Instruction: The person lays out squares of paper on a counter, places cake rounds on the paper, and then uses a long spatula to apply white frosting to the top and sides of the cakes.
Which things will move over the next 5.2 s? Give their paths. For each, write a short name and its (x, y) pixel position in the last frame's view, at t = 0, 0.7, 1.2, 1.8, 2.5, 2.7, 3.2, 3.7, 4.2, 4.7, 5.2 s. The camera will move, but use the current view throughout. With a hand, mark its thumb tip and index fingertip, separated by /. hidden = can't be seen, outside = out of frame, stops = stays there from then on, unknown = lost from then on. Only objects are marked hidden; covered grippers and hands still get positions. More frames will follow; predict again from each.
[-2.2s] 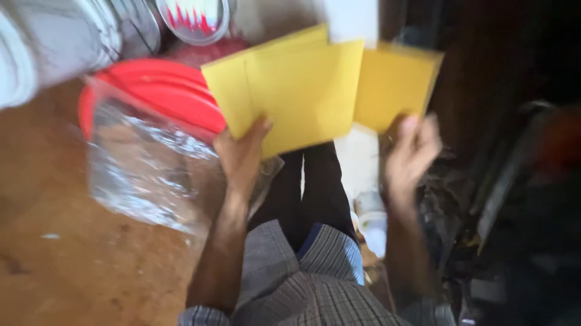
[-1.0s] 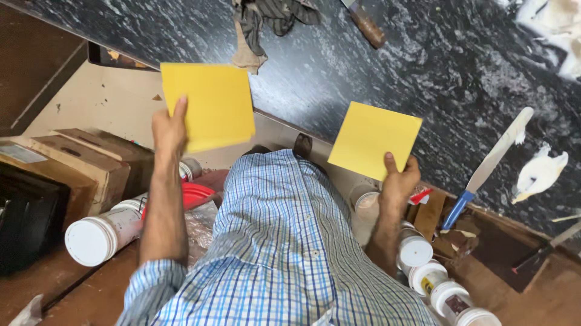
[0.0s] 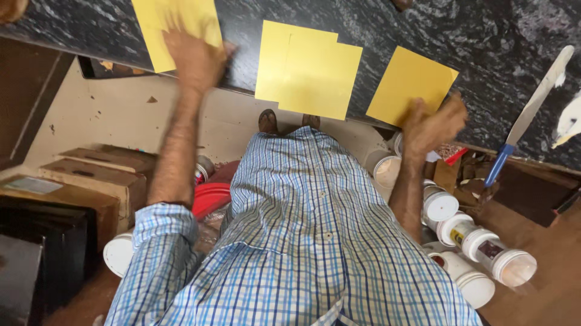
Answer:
gold square cake board: (412, 88) (431, 90) (438, 92) (429, 91) stops
gold square cake board: (320, 79) (364, 74) (368, 75) (361, 76) stops
gold square cake board: (178, 29) (180, 26) (208, 42) (216, 54) stops
blue-handled icing spatula: (530, 113) (530, 113) (530, 113) (566, 138) (483, 127) (436, 125) (395, 123) (365, 110) (438, 124) (417, 138) (550, 129)
left hand: (240, 40)/(205, 7) (271, 67)/(246, 15) (279, 72)/(267, 44) (391, 139)/(394, 100) (389, 137)/(393, 96) (379, 141)/(389, 101) (346, 132)/(335, 92) (333, 129)/(325, 91) (345, 132)/(339, 94) (360, 140)/(387, 117) (363, 148)/(371, 110)
right hand: (418, 96)/(456, 94) (360, 122)/(379, 95) (369, 122)/(391, 93) (527, 163)/(548, 151) (453, 179)/(467, 158) (427, 169)/(433, 149) (394, 174)/(400, 152) (376, 154)/(375, 134) (421, 168)/(435, 151) (417, 181)/(423, 163) (522, 158)/(541, 145)

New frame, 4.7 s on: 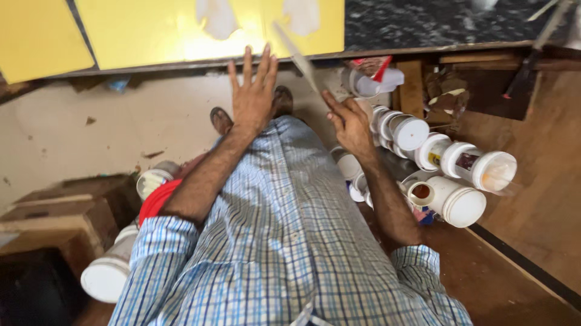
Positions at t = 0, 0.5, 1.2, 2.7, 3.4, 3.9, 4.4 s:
blue-handled icing spatula: (304, 65) (458, 7) (161, 46) (108, 89) outside stops
left hand: (262, 89)/(274, 53) (265, 97)/(247, 50) (171, 83)/(103, 59) (80, 92)/(20, 53) (11, 62)/outside outside outside
right hand: (329, 115)/(325, 92) (441, 52)/(455, 30) (210, 82)/(194, 59) (172, 113)/(160, 92) outside unknown

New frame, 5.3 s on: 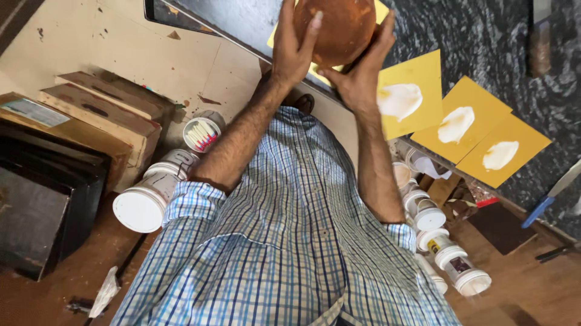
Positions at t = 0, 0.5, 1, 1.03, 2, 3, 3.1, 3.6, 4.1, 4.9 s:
gold square cake board: (406, 96) (406, 96) (430, 95) (434, 97) (401, 92) stops
dark brown cake round: (334, 27) (335, 24) (349, 30) stops
dark brown cake round: hidden hidden hidden hidden (432, 81) (396, 76) (399, 74) (416, 88) stops
golden cake round: outside outside outside outside hidden hidden hidden hidden (495, 133) (486, 126)
left hand: (318, 20)/outside (308, 19)/outside outside outside (429, 77)/(427, 38) outside outside outside (501, 127)/(490, 102) (475, 122)/(466, 83)
right hand: (315, 66)/(401, 18) (400, 58)/(423, 41) (418, 139)/(426, 134) (426, 141)/(435, 135) (399, 117)/(485, 96) (401, 48)/(425, 23) (403, 45)/(429, 23) (494, 129)/(524, 124) (488, 169)/(524, 168) (486, 152)/(519, 139)

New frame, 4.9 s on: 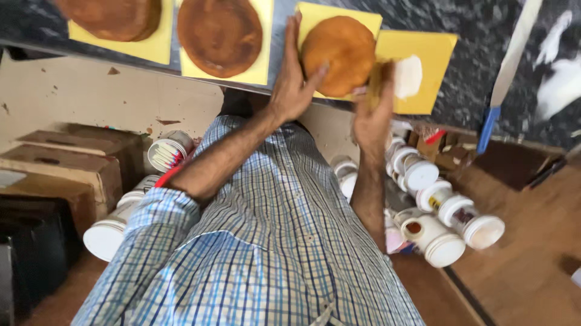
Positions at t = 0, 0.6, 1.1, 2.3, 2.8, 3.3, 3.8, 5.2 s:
gold square cake board: (413, 72) (413, 72) (413, 72) (413, 72) (413, 72) (413, 72) (410, 71) (329, 50)
golden cake round: hidden hidden outside (428, 83) (428, 80) (425, 73) (423, 77) (343, 54)
left hand: (320, 56)/(285, 14) outside outside (399, 88)/(381, 40) (413, 79)/(392, 45) (424, 94)/(464, 75) (395, 102)/(407, 34) outside
right hand: (354, 85)/(392, 57) (325, 28)/outside (389, 80)/(444, 61) (390, 109)/(470, 88) (381, 124)/(456, 85) (463, 101)/(476, 83) (433, 89)/(442, 77) (360, 78)/(379, 56)

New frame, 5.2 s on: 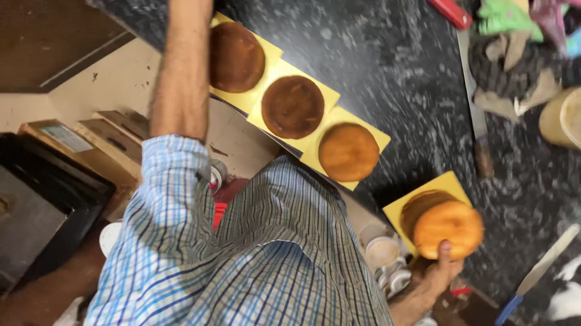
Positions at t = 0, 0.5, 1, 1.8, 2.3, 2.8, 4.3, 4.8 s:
gold square cake board: (428, 214) (465, 250) (491, 292) (472, 241) stops
golden cake round: (443, 226) (486, 273) (511, 315) (488, 260) stops
black cake turntable: hidden hidden (482, 203) (464, 225) stops
grey checked cloth rag: (508, 72) (508, 72) hidden hidden hidden (404, 209) (330, 273) (389, 162)
right hand: (445, 244)/(456, 231) (484, 289)/(489, 270) (507, 325)/(509, 301) (493, 270)/(543, 275) (505, 317)/(475, 271) (428, 296)/(412, 273) (326, 308)/(349, 275) (421, 303)/(433, 289)

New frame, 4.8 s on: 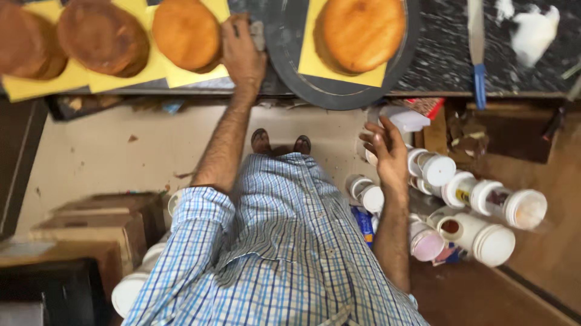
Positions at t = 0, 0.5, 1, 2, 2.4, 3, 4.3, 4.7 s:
blue-handled icing spatula: (477, 41) (477, 41) (451, 41) (463, 67) (499, 14) (495, 62) (498, 81) (511, 80)
black cake turntable: (342, 34) (342, 34) (338, 27) (335, 26) (331, 29) (333, 16) (326, 5) (326, 8)
grey checked cloth rag: (254, 36) outside outside stops
left hand: (259, 47)/(246, 16) outside (281, 61)/(277, 52) (290, 70)/(276, 64) (281, 53)/(266, 56) (281, 41)/(269, 45) (266, 31)/(257, 26) (270, 18)/(259, 20)
right hand: (375, 137)/(380, 119) (428, 99)/(423, 91) (433, 102)/(443, 80) (464, 115)/(472, 109) (486, 65)/(500, 51) (462, 117)/(482, 94) (484, 131)/(496, 107) (482, 121)/(495, 98)

